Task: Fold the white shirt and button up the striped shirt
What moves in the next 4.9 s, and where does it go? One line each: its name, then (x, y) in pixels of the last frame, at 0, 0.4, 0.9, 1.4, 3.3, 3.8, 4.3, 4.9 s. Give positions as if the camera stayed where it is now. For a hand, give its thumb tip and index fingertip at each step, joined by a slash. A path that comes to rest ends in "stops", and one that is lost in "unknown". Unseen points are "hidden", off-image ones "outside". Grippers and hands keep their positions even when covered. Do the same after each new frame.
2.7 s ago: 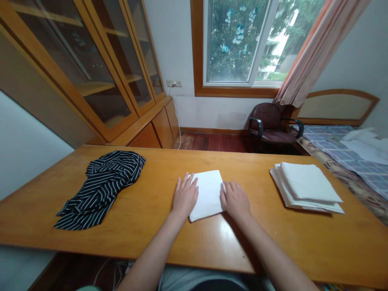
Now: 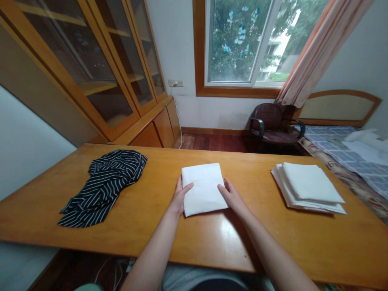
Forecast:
folded white shirt: (204, 188) (204, 191) (203, 189) (206, 189) (315, 175) (315, 177) stops
left hand: (193, 183)/(187, 173) (192, 187)/(189, 175) (191, 186)/(189, 176) (195, 183)/(191, 176) (195, 184)/(196, 179) (195, 184)/(196, 180) (195, 184)/(196, 181) (148, 173)/(139, 165)

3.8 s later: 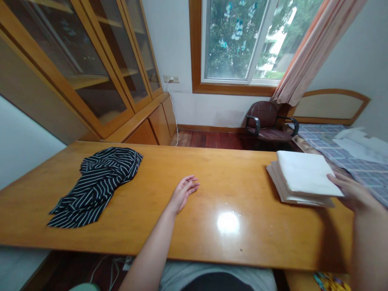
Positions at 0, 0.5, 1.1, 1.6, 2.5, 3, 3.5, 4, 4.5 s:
black shirt with white stripes: (100, 184) (100, 184) (97, 184) (106, 182) (198, 179) (209, 188) (198, 200) (196, 202) (195, 207)
left hand: (192, 181)/(193, 178) (192, 181)/(193, 178) (143, 171)/(134, 163) (137, 177)/(137, 175) (175, 194)/(180, 178) (165, 179)/(168, 179) unknown

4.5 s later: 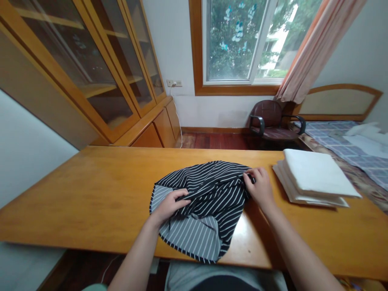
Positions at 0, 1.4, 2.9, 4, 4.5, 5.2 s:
black shirt with white stripes: (201, 206) (203, 209) (198, 215) (199, 215) (199, 216) (198, 212)
left hand: (190, 201)/(189, 201) (214, 179)/(215, 182) unknown
right hand: (246, 174)/(245, 174) (234, 196)/(229, 202) (259, 172)/(258, 176) (242, 181)/(245, 186) (229, 167)/(226, 165) (237, 157)/(237, 156)

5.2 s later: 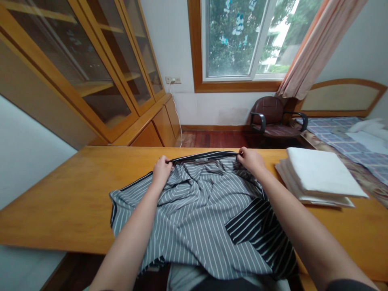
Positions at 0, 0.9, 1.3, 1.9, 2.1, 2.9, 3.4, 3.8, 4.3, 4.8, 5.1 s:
left hand: (170, 163)/(171, 162) (205, 182)/(205, 173) (202, 183)/(203, 172) (202, 182)/(204, 170) (203, 182)/(203, 170) (166, 165)/(164, 164) (185, 160)/(184, 160) (204, 180)/(210, 182) (196, 176)/(198, 175) (200, 177)/(201, 170) (200, 177)/(202, 171)
right hand: (239, 157)/(239, 155) (225, 178)/(224, 169) (251, 164)/(250, 159) (251, 157)/(249, 156) (222, 186)/(219, 185) (225, 187)/(226, 193) (225, 187)/(226, 193) (225, 187)/(226, 193) (235, 172)/(233, 171) (225, 171)/(219, 164) (218, 172)/(216, 172)

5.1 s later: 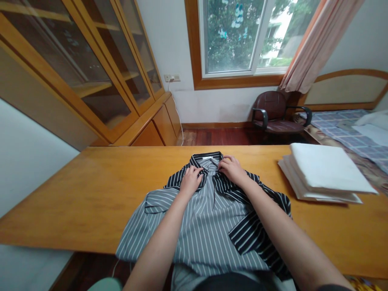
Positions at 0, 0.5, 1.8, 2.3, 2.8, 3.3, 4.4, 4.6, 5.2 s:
left hand: (202, 175)/(203, 169) (203, 174)/(202, 170) (206, 170)/(207, 170) stops
right hand: (220, 170)/(217, 170) (212, 172)/(212, 172) (211, 169)/(209, 169) stops

